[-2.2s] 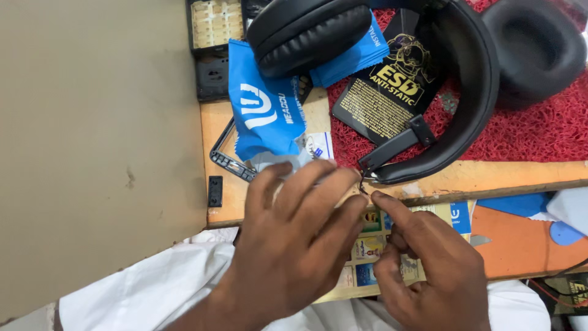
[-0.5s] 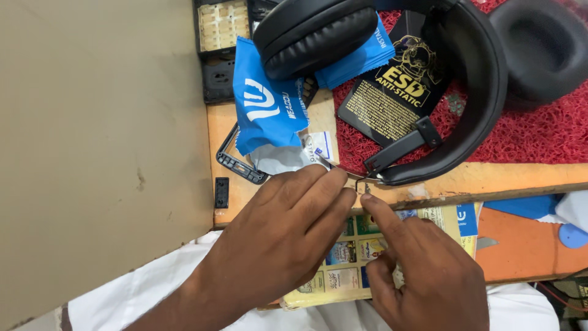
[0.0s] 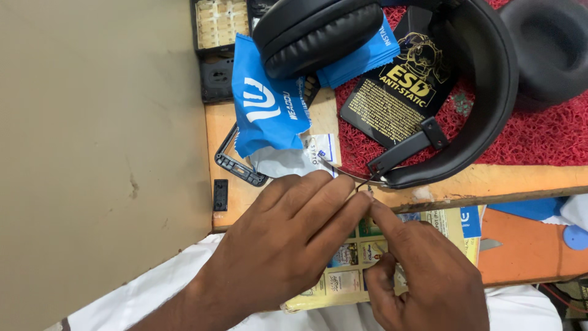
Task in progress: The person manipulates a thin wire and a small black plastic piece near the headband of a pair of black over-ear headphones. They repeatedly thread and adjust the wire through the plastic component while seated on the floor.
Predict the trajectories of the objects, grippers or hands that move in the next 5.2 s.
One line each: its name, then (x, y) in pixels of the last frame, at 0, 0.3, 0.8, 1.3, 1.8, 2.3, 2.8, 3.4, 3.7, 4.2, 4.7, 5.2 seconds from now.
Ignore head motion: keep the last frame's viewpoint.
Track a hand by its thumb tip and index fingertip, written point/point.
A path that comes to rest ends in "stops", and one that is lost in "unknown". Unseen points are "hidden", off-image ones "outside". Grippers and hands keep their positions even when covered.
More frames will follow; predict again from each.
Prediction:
thin headphone wire: (361, 185) (364, 183) (374, 183) (370, 184) (364, 185) (369, 183) (370, 181) (369, 177) (370, 177) (371, 176) (374, 175) (377, 174)
left hand: (333, 242)/(355, 196) (323, 241)/(356, 195) (320, 238)/(367, 198) (356, 233)/(356, 192) (335, 242)/(355, 198) (337, 230)/(357, 195) (332, 216)/(365, 193) (331, 215)/(364, 189) (326, 197)/(367, 185) (329, 210)/(368, 182) (341, 210)/(369, 183) (340, 206)/(367, 183)
right hand: (389, 264)/(378, 205) (387, 266)/(374, 207) (409, 213)/(399, 186) (404, 241)/(380, 197) (400, 242)/(380, 197) (395, 243)/(376, 196) (400, 240)/(380, 198) (412, 210)/(404, 198) (424, 207)/(421, 201) (409, 197)/(399, 192) (397, 193)/(393, 198) (390, 192)/(388, 197)

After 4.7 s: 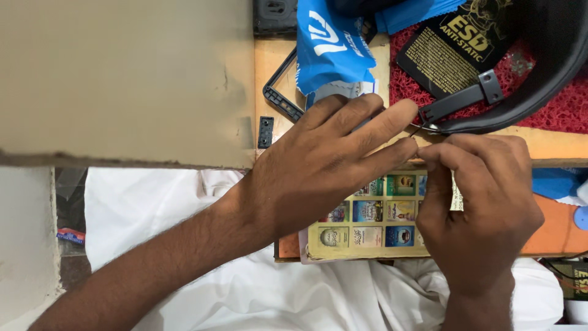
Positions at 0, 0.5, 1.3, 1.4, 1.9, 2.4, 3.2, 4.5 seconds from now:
left hand: (375, 166)/(409, 139) (374, 161)/(407, 139) (372, 163)/(406, 138) (370, 161)/(409, 140) (374, 168)/(411, 140) (370, 167)/(406, 140) (364, 169)/(407, 139) (362, 170)/(405, 141)
right hand: (434, 153)/(431, 155) (425, 152)/(426, 155) (441, 155)/(436, 150) (432, 153)/(432, 152) (430, 160)/(431, 152) (427, 163)/(428, 152) (440, 160)/(440, 155) (420, 168)/(425, 153)

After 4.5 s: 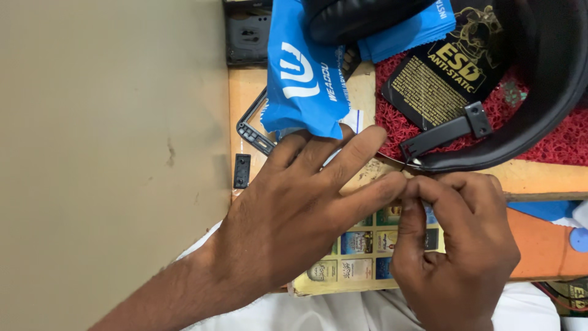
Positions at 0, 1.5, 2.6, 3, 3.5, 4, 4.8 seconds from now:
thin headphone wire: (404, 166) (399, 170) (396, 168) (399, 168) (400, 162) (403, 155) (403, 155)
left hand: (349, 202)/(394, 174) (341, 210)/(385, 178) (344, 206)/(393, 193) (348, 214)/(395, 186) (355, 209)/(400, 179) (351, 186)/(395, 165) (353, 189)/(402, 169)
right hand: (410, 198)/(415, 183) (403, 256)/(398, 199) (427, 209)/(418, 188) (438, 229)/(441, 220) (448, 203)/(437, 198) (414, 186)/(386, 176) (427, 185)/(402, 178)

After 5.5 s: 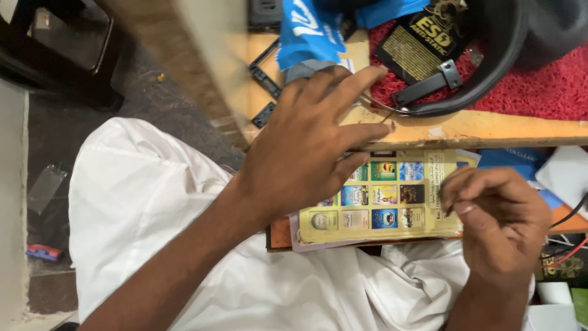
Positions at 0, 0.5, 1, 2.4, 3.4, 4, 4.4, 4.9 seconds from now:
black over-ear headphones: (503, 28) (494, 31) (467, 14) (281, 2) (257, 34) (248, 44) (241, 50) (245, 49)
thin headphone wire: (389, 116) (398, 129) hidden hidden (382, 139) (389, 131) (387, 132) hidden
small metal blade: hidden (453, 177) (476, 136) hidden hidden (417, 162) hidden hidden
left hand: (365, 161)/(386, 130) (386, 131)/(396, 120) (391, 134)/(408, 119) (432, 133)/(445, 77) (350, 168)/(379, 117) (358, 167)/(381, 134) (367, 167)/(377, 135) (359, 171)/(380, 138)
right hand: (460, 203)/(464, 200) (454, 186)/(472, 169) (458, 144)/(481, 117) (415, 162)/(452, 99) (409, 178)/(424, 152) (396, 151)/(409, 136) (406, 164)/(412, 143) (382, 177)/(386, 154)

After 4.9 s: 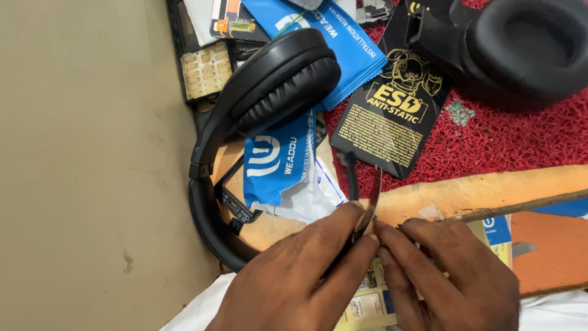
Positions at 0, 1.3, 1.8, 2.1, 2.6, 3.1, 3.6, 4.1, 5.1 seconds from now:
left hand: (345, 275)/(361, 232) (352, 261)/(369, 210) (360, 265)/(369, 216) (358, 270)/(370, 215) (365, 273)/(359, 236) (348, 249)/(371, 215) (341, 240)/(361, 216) (343, 246)/(358, 218) (341, 245)/(345, 221)
right hand: (387, 252)/(384, 227) (394, 230)/(396, 212) (408, 248)/(402, 228) (407, 237)/(400, 214) (414, 228)/(411, 201) (422, 230)/(411, 216) (406, 222)/(401, 212) (399, 248)/(401, 229) (407, 230)/(409, 218)

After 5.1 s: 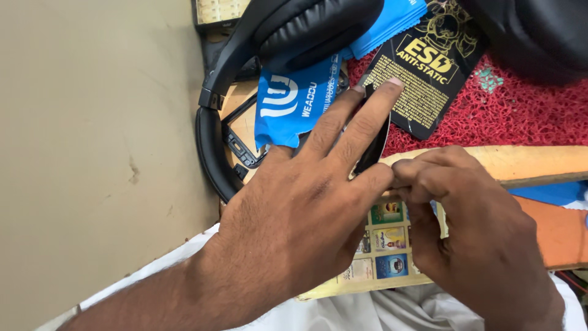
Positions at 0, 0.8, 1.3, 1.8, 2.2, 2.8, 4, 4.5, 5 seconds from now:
right hand: (410, 198)/(418, 183) (409, 193)/(427, 177) (419, 183)/(450, 176) (404, 194)/(416, 171) (423, 189)/(459, 188) (402, 183)/(430, 175) (419, 197)/(407, 178) (421, 197)/(410, 178) (489, 198)/(483, 180)

